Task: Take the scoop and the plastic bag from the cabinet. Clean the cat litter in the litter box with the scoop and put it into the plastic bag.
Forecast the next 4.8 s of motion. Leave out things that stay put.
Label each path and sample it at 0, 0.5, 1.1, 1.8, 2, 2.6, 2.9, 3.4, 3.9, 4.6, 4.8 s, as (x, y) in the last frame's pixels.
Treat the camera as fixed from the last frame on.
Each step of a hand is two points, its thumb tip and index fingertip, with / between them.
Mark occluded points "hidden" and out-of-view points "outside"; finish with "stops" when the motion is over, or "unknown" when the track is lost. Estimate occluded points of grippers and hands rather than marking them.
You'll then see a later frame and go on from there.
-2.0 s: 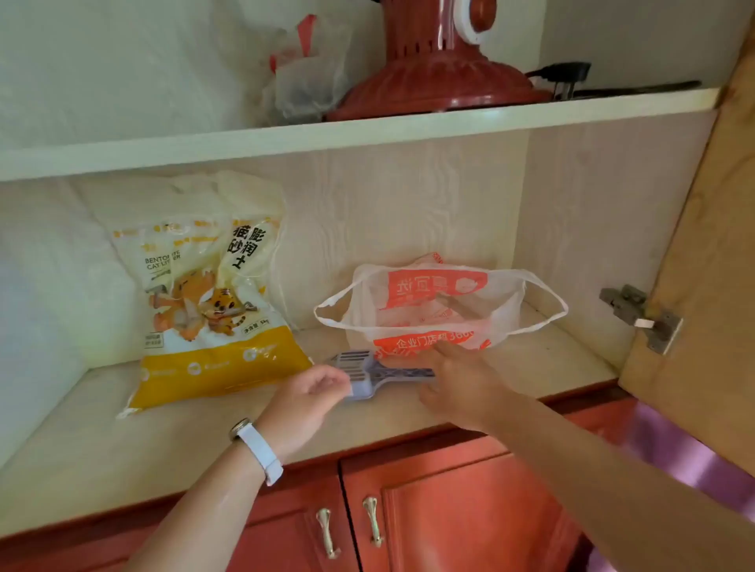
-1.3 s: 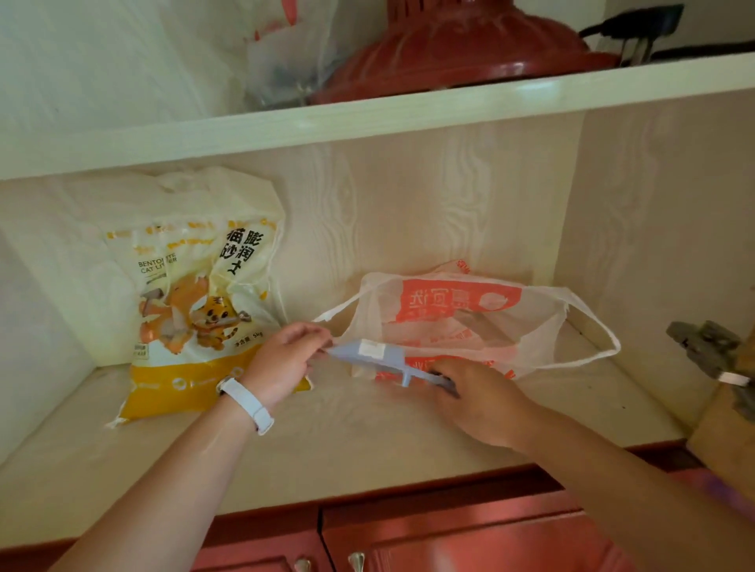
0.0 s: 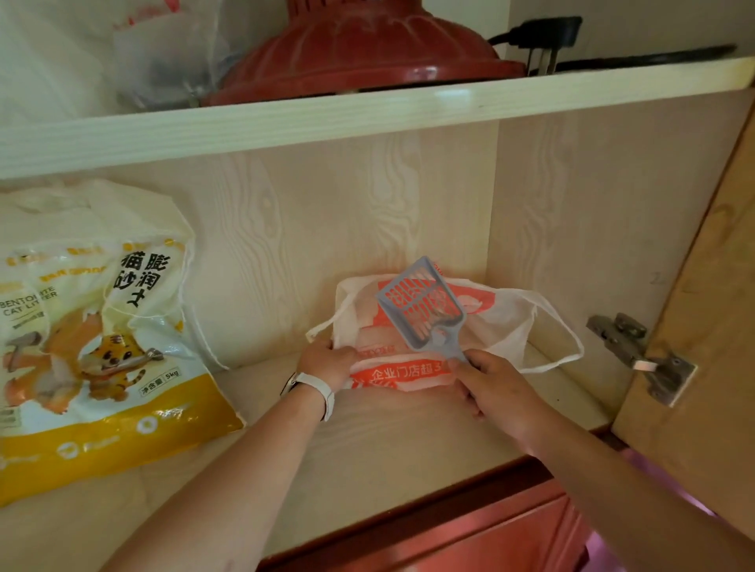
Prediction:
gray-blue slotted litter scoop: (429, 316) (417, 318) (406, 398) hidden hidden hidden hidden hidden hidden hidden hidden
white plastic bag with red print: (425, 341) (392, 348) (326, 416) outside outside hidden hidden hidden hidden hidden hidden
left hand: (352, 352)/(352, 351) (309, 367)/(308, 353) (214, 450)/(214, 435) outside outside unknown
right hand: (451, 359)/(453, 385) (439, 365)/(447, 389) (427, 484)/(416, 505) unknown

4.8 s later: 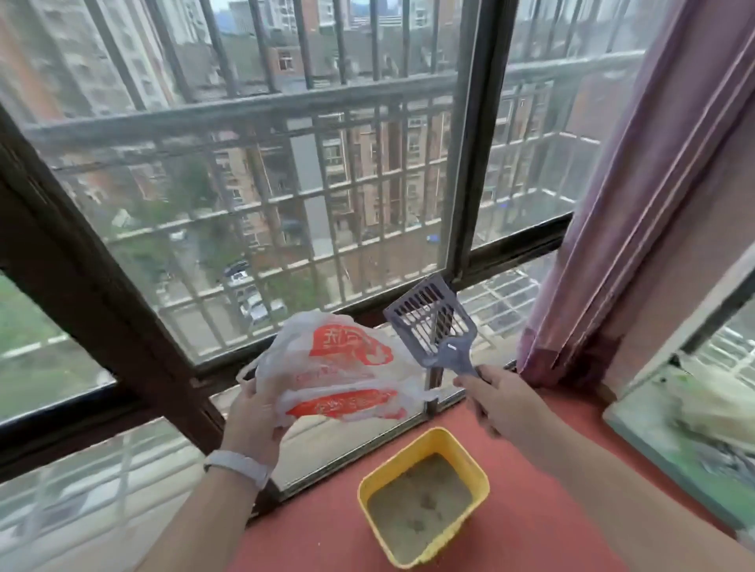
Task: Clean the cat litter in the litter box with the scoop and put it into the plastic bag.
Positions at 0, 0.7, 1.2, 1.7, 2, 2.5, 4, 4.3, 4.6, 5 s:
gray-blue slotted litter scoop: (439, 331) (454, 351) (442, 412) (446, 454) (437, 476) (436, 471) (435, 505) (424, 515) (411, 527) (408, 534)
white plastic bag with red print: (336, 370) (375, 386) (357, 437) (385, 467) (379, 487) (368, 476) (365, 478) (370, 485) stops
left hand: (285, 373)/(283, 368) (334, 389)/(332, 390) (321, 436)/(318, 437) (353, 483)/(353, 477) (355, 503)/(354, 500) (345, 482)/(344, 478) (339, 498)/(341, 489) (344, 507)/(337, 502) (341, 509)/(339, 513) (340, 511)/(343, 506)
right hand: (461, 380)/(464, 394) (476, 391)/(480, 404) (464, 448)/(471, 466) (463, 475)/(470, 488) (452, 495)/(460, 506) (450, 475)/(458, 484) (443, 495)/(450, 499) (430, 505)/(439, 508) (419, 517)/(426, 519) (416, 522)/(424, 521)

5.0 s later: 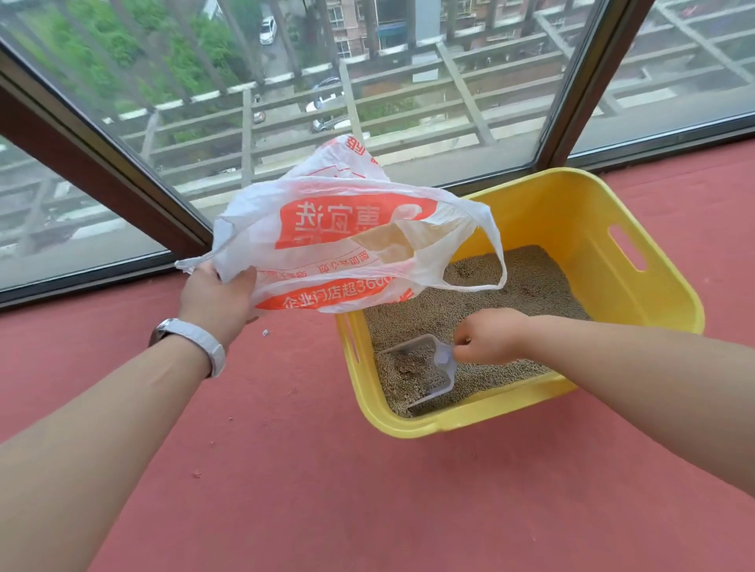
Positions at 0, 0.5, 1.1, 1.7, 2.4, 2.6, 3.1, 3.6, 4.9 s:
gray-blue slotted litter scoop: (429, 366) (473, 336) (503, 302) (492, 280) (402, 255) (400, 208) (390, 191) (345, 193) (572, 281)
white plastic bag with red print: (339, 236) (345, 239) (347, 241) (343, 247) (338, 240) (351, 247) (345, 227) (305, 237) hidden
left hand: (256, 266)/(266, 258) (261, 267)/(267, 261) (264, 268)/(277, 257) (253, 281)/(267, 261) (273, 239)/(283, 253) (309, 278)/(301, 266) (291, 288)/(298, 277) (248, 287)/(252, 280) unknown
right hand: (454, 348)/(472, 353) (506, 330)/(539, 341) (541, 302)/(582, 317) (535, 281)/(574, 302) (438, 252)/(472, 276) (438, 215)/(466, 241) (439, 187)/(453, 191) (405, 187)/(399, 185) (593, 267)/(611, 267)

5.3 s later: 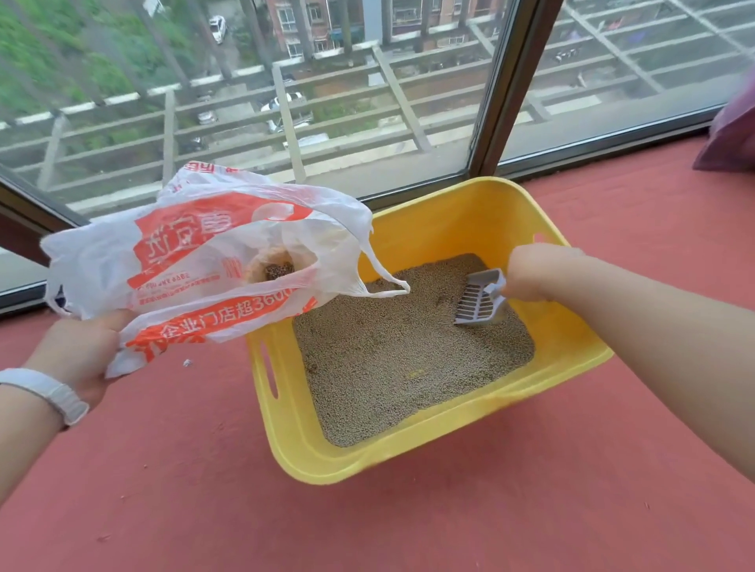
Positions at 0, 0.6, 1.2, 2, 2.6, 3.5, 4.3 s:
gray-blue slotted litter scoop: (484, 296) (426, 292) (378, 316) (353, 387) (416, 344) (456, 332) (267, 253)
white plastic bag with red print: hidden (224, 255) (225, 253) (224, 252) (217, 253) (215, 254) (200, 260)
right hand: (489, 287)/(527, 291) (451, 277)/(458, 287) (400, 293)/(401, 303) (385, 366)/(398, 379) (460, 330)/(459, 344) (505, 329)/(510, 351) (330, 241)/(349, 263)

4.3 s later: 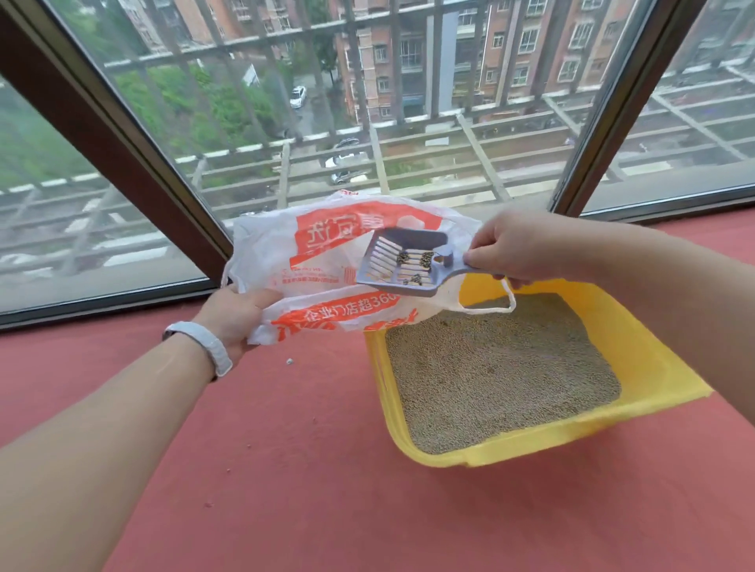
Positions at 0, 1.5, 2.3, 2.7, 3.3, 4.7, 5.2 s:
gray-blue slotted litter scoop: (415, 262) (512, 199) (541, 344) (532, 355) (525, 340) (452, 380) (498, 366)
white plastic bag with red print: (344, 268) (342, 264) (352, 265) (362, 264) (353, 266) (345, 272) (345, 266)
left hand: (286, 298)/(288, 287) (274, 285)/(253, 280) (260, 267)/(234, 255) (273, 269)/(261, 260) (262, 269)/(252, 271) (260, 279)/(251, 278) (267, 271)/(258, 275)
right hand: (468, 256)/(481, 275) (563, 229)/(548, 223) (568, 345)/(582, 352) (571, 352)/(577, 363) (555, 340)/(566, 348) (476, 377)/(472, 387) (555, 369)/(533, 368)

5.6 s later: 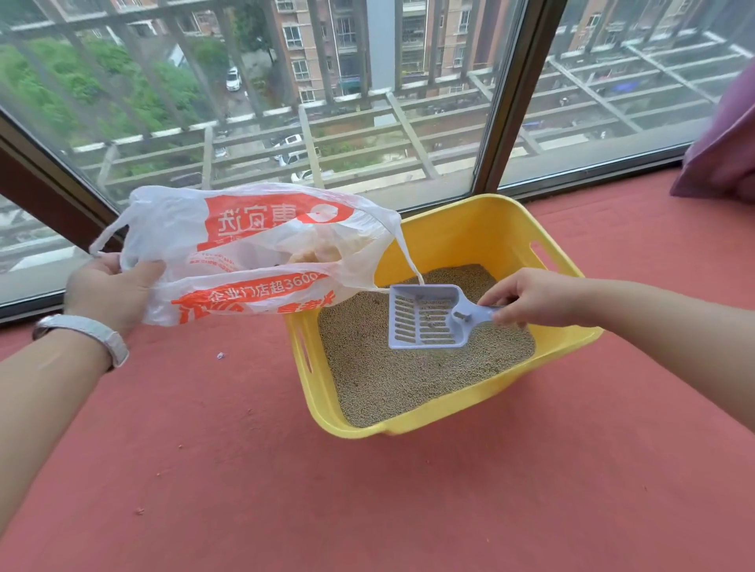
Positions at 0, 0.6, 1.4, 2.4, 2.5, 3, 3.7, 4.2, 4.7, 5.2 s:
gray-blue slotted litter scoop: (438, 315) (414, 315) (277, 211) (486, 243) (494, 273) (472, 297) (389, 310) (365, 327) (403, 321) (438, 306)
left hand: (156, 259)/(151, 263) (156, 258)/(154, 263) (158, 274)/(148, 269) (168, 265)/(166, 267) (169, 263)/(167, 267) (172, 265)/(167, 272) (166, 264)/(170, 264) (158, 269)/(157, 267) (170, 259)/(162, 261) (171, 260)/(167, 265)
right hand: (492, 317)/(473, 317) (475, 311)/(456, 314) (338, 208)/(326, 197) (547, 245)/(541, 253) (551, 269)/(551, 278) (501, 290)/(517, 300) (427, 287)/(421, 295) (393, 310)/(398, 324) (443, 305)/(437, 312) (486, 297)/(478, 306)

